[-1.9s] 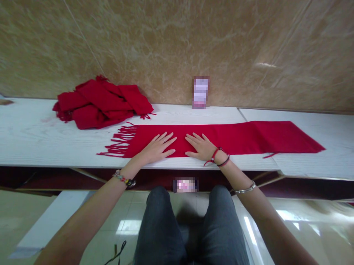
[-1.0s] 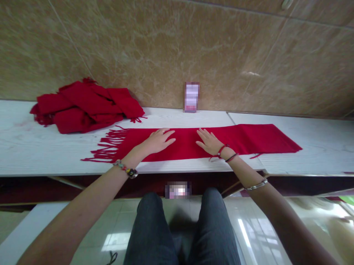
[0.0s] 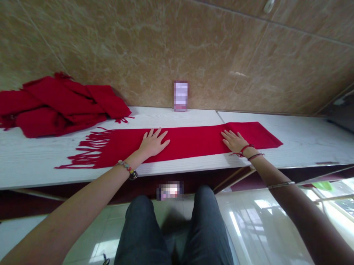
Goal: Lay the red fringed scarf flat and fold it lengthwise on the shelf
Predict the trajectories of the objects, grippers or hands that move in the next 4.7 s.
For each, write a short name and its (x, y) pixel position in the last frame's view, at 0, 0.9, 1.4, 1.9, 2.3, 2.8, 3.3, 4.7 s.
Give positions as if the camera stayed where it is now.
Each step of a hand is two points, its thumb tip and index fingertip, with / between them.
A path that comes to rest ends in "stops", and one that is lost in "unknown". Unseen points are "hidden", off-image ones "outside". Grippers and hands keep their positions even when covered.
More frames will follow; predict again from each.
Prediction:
left hand: (169, 140)/(166, 131) (167, 140)/(165, 131) (194, 142)/(190, 131) (191, 146)/(190, 136) (201, 144)/(198, 134) (201, 143)/(198, 134) (170, 134)/(166, 127) (152, 157)/(156, 156)
right hand: (223, 140)/(219, 133) (240, 131)/(237, 127) (229, 135)/(225, 129) (251, 128)/(248, 123) (240, 128)/(236, 124) (243, 125)/(241, 121) (183, 137)/(182, 130) (175, 159)/(167, 157)

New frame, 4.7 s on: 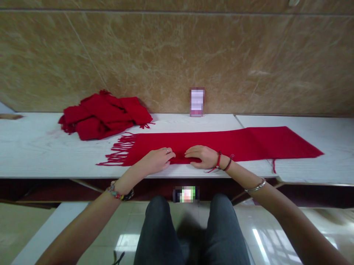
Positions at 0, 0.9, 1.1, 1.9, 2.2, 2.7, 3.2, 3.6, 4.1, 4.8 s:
left hand: (169, 160)/(173, 159) (167, 158)/(171, 159) (168, 158)/(170, 160) (154, 165)/(165, 159) (176, 152)/(178, 141) (178, 155)/(180, 145) unknown
right hand: (191, 164)/(184, 160) (189, 159)/(186, 159) (188, 158)/(188, 160) (187, 162)/(181, 152) (198, 147)/(195, 138) (211, 152)/(209, 142) (213, 153)/(210, 146) (220, 147)/(218, 139) (201, 143)/(200, 136) (208, 146)/(209, 136)

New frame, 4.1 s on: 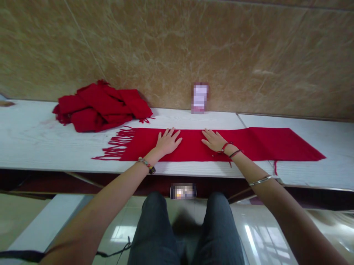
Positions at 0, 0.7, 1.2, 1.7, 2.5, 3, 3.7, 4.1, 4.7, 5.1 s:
long red fringed scarf: (215, 145) (215, 145) (215, 145) (215, 145) (215, 145) (218, 149) (205, 149) (207, 147) (210, 147) (211, 147)
left hand: (181, 139)/(179, 132) (180, 139)/(177, 132) (162, 143)/(161, 135) (160, 141)/(159, 134) (129, 149)/(132, 148) (123, 146)/(127, 147) (113, 142)/(121, 140) (130, 150)/(134, 142) (135, 146)/(134, 136) (122, 140)/(130, 131)
right hand: (202, 141)/(201, 133) (209, 144)/(210, 134) (199, 149)/(196, 141) (203, 147)/(200, 141) (203, 147)/(199, 141) (203, 147)/(200, 142) (139, 154)/(127, 153) (144, 143)/(136, 139) (142, 141)/(137, 139) (144, 133)/(143, 137)

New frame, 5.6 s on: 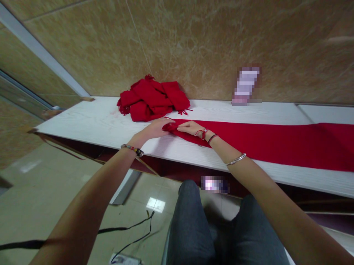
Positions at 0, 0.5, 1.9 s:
left hand: (167, 132)/(174, 124) (148, 135)/(155, 131) (157, 131)/(164, 130)
right hand: (176, 130)/(175, 133) (173, 147)/(169, 145) (186, 133)/(185, 127)

